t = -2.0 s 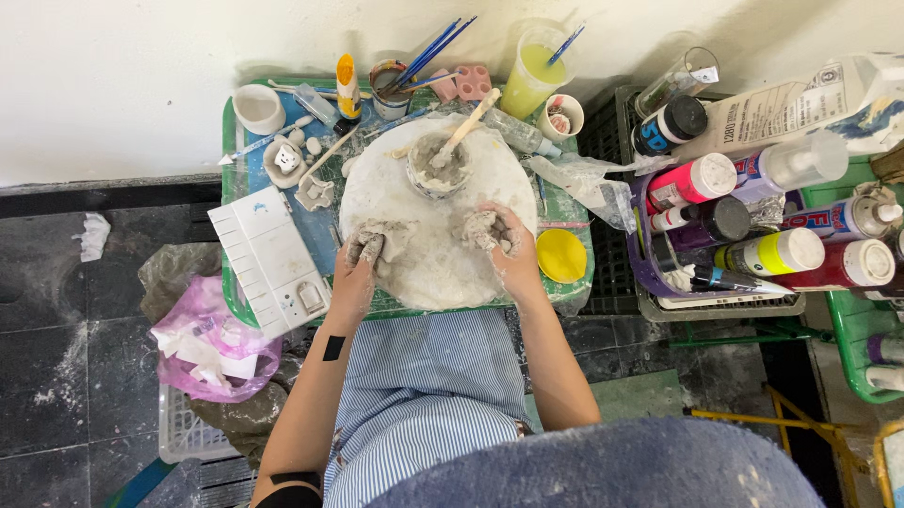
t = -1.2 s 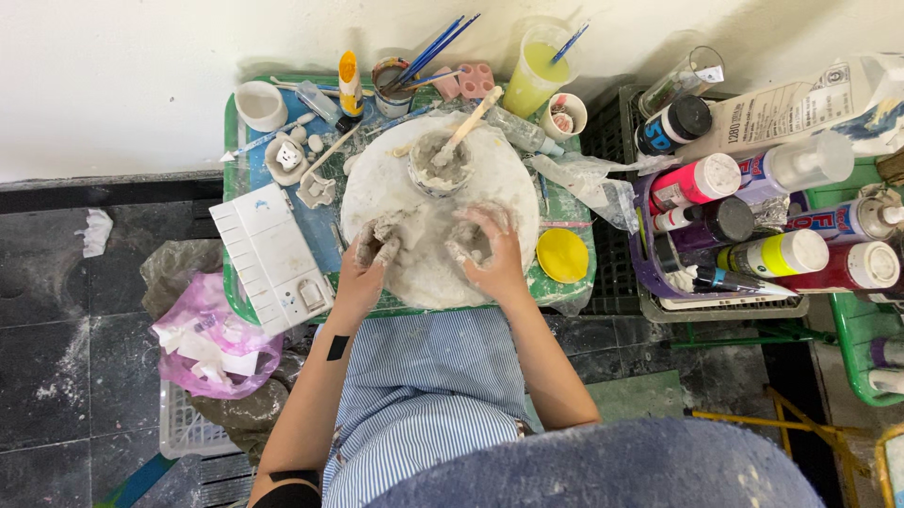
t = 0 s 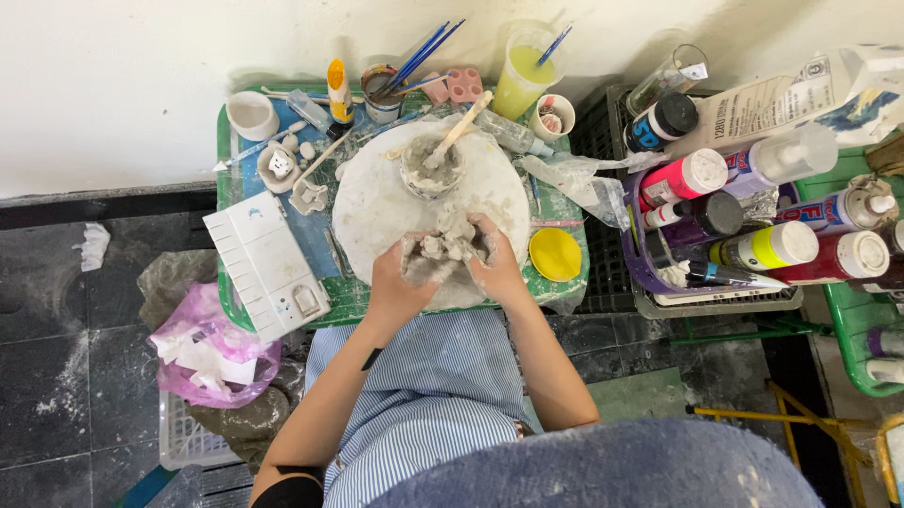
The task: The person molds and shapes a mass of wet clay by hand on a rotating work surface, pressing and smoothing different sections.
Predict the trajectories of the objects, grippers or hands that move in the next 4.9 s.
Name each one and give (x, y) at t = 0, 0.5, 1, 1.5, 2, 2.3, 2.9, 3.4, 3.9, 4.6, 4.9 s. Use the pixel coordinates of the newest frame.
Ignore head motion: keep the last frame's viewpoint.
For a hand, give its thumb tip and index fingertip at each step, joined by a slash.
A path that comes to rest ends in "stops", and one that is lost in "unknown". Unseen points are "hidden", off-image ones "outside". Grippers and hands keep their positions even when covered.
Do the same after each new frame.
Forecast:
lump of wet gray clay: (446, 237) (452, 244) (447, 229) (454, 241) (441, 227) (450, 225) (509, 207) (450, 229) (437, 248) (493, 232) (463, 238)
left hand: (440, 271)/(431, 235) (439, 265)/(434, 238) (433, 261)/(424, 223) (426, 283)/(428, 240) (397, 265)/(395, 248) (401, 268)/(398, 246) (452, 297)/(459, 272) (434, 270)/(430, 244) (410, 262)/(406, 232) (400, 265)/(402, 222) (437, 253)/(439, 215)
right hand: (463, 251)/(461, 219) (471, 258)/(465, 223) (463, 253)/(461, 219) (476, 243)/(469, 215) (432, 244)/(437, 205) (447, 240)/(448, 205) (515, 210)/(514, 181) (462, 237)/(452, 198) (431, 268)/(446, 216) (471, 244)/(490, 193) (486, 212)/(467, 213)

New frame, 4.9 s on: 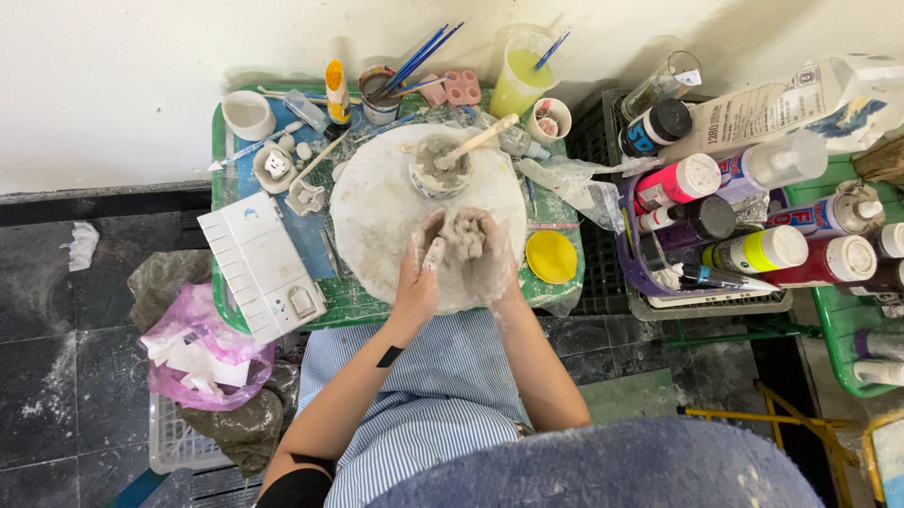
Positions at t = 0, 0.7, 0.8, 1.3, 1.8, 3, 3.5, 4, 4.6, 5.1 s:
lump of wet gray clay: (462, 237) (448, 254) (451, 260) (418, 251) (430, 250) (439, 238) (443, 242) (450, 243) (450, 268) (421, 269)
left hand: (436, 252)/(438, 214) (423, 244)/(444, 233) (430, 247)/(450, 236) (405, 236)/(422, 216) (430, 252)/(436, 236) (455, 263)/(396, 177) (430, 265)/(432, 217) (432, 260)/(435, 227) (428, 306)/(428, 252) (399, 274)/(402, 239)
right hand: (485, 211)/(466, 212) (459, 245)/(454, 224) (467, 234)/(461, 206) (525, 212)/(493, 205) (488, 221)/(470, 214) (453, 255)/(442, 222) (458, 267)/(458, 224) (459, 260)/(458, 225) (461, 266)/(469, 229) (409, 300)/(430, 240)

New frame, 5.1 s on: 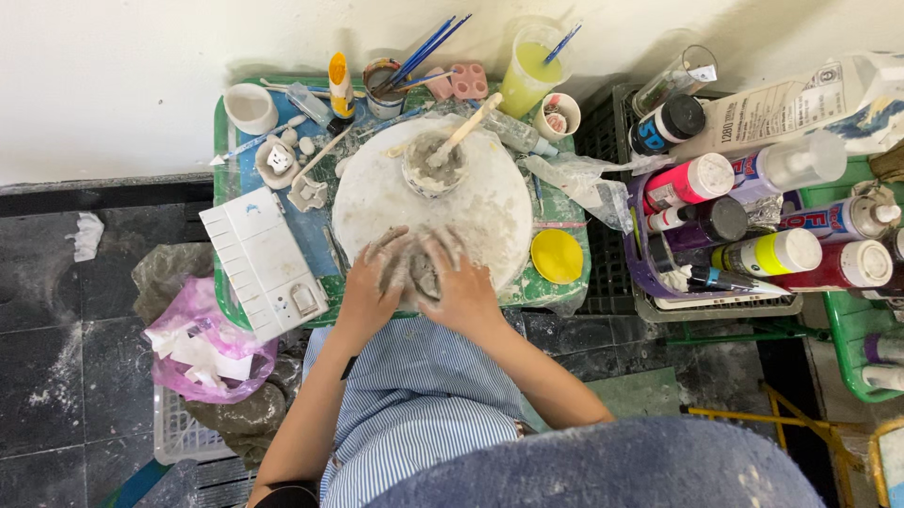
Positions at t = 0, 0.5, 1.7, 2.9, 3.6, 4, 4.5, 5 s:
lump of wet gray clay: (425, 270) (448, 252) (494, 242) (471, 238) (444, 267) (460, 258) (493, 230) (431, 259)
left hand: (404, 275)/(407, 240) (407, 283)/(410, 242) (483, 258)/(471, 240) (362, 234)/(375, 245) (454, 302)/(453, 256) (448, 311)/(450, 289) (445, 279)/(440, 239) (437, 260)/(428, 236)
right hand: (413, 301)/(434, 240) (441, 254)/(443, 234) (508, 228)/(504, 227) (461, 240)/(462, 221) (432, 272)/(436, 236) (454, 257)/(452, 255) (529, 211)/(494, 205) (463, 268)/(444, 225)

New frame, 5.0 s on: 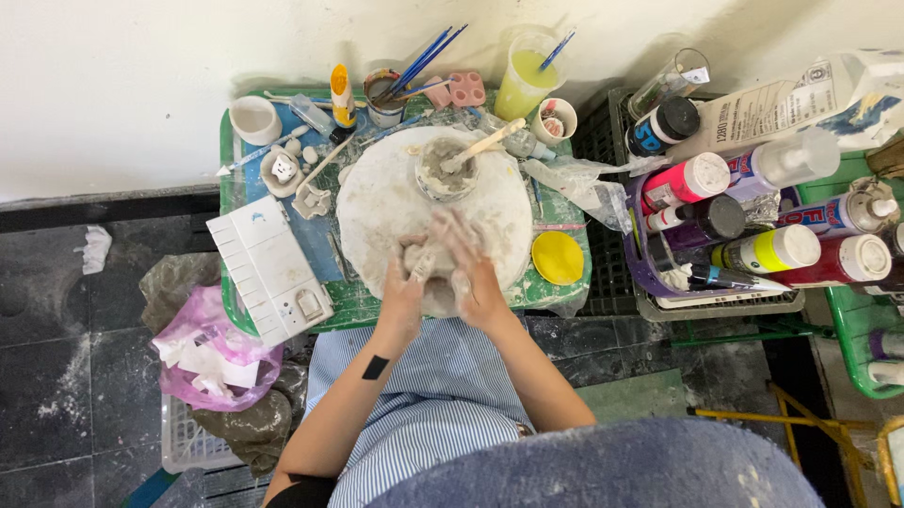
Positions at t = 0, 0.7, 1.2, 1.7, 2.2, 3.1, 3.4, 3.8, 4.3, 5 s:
lump of wet gray clay: (428, 261) (440, 258) (494, 251) (486, 263) (492, 262) (442, 265) (440, 262) (432, 268) (434, 261) (423, 265)
left hand: (434, 262)/(425, 239) (438, 261)/(427, 230) (466, 307)/(465, 266) (474, 285)/(461, 267) (503, 289)/(475, 267) (428, 284)/(426, 250) (423, 276)/(412, 247) (419, 278)/(419, 252) (440, 257)/(419, 258) (427, 286)/(413, 244)
right hand: (459, 270)/(441, 227) (479, 258)/(476, 219) (539, 220)/(488, 221) (531, 228)/(490, 257) (524, 226)/(492, 235) (456, 261)/(454, 242) (455, 252)/(446, 240) (448, 257)/(442, 248) (454, 249)/(456, 242) (434, 298)/(446, 244)

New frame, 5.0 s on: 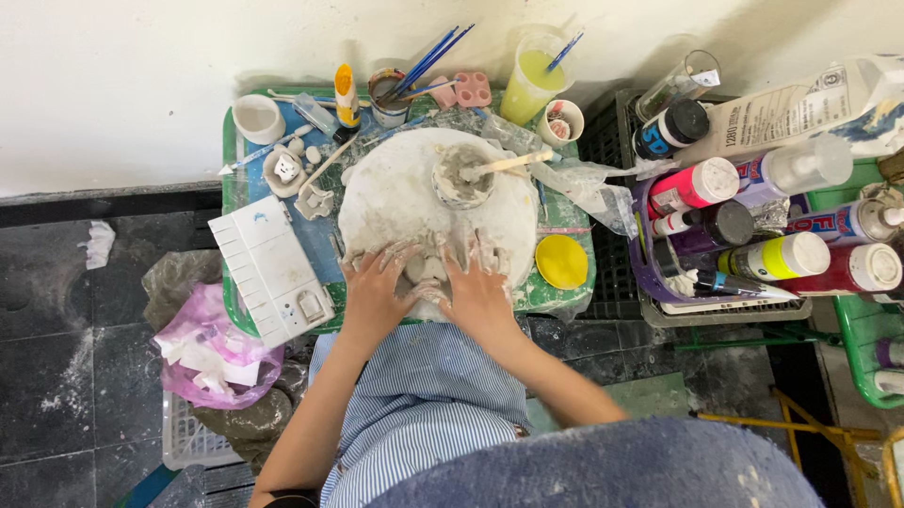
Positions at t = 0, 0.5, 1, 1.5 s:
wooden-handled clay tool: (507, 164) (507, 164) (527, 170) (524, 191)
left hand: (429, 287)/(415, 245) (430, 300)/(419, 247) (459, 230)/(429, 136) (465, 228)/(450, 138)
right hand: (436, 300)/(448, 246) (517, 218)/(510, 203) (518, 183)/(503, 161) (527, 212)/(514, 188)

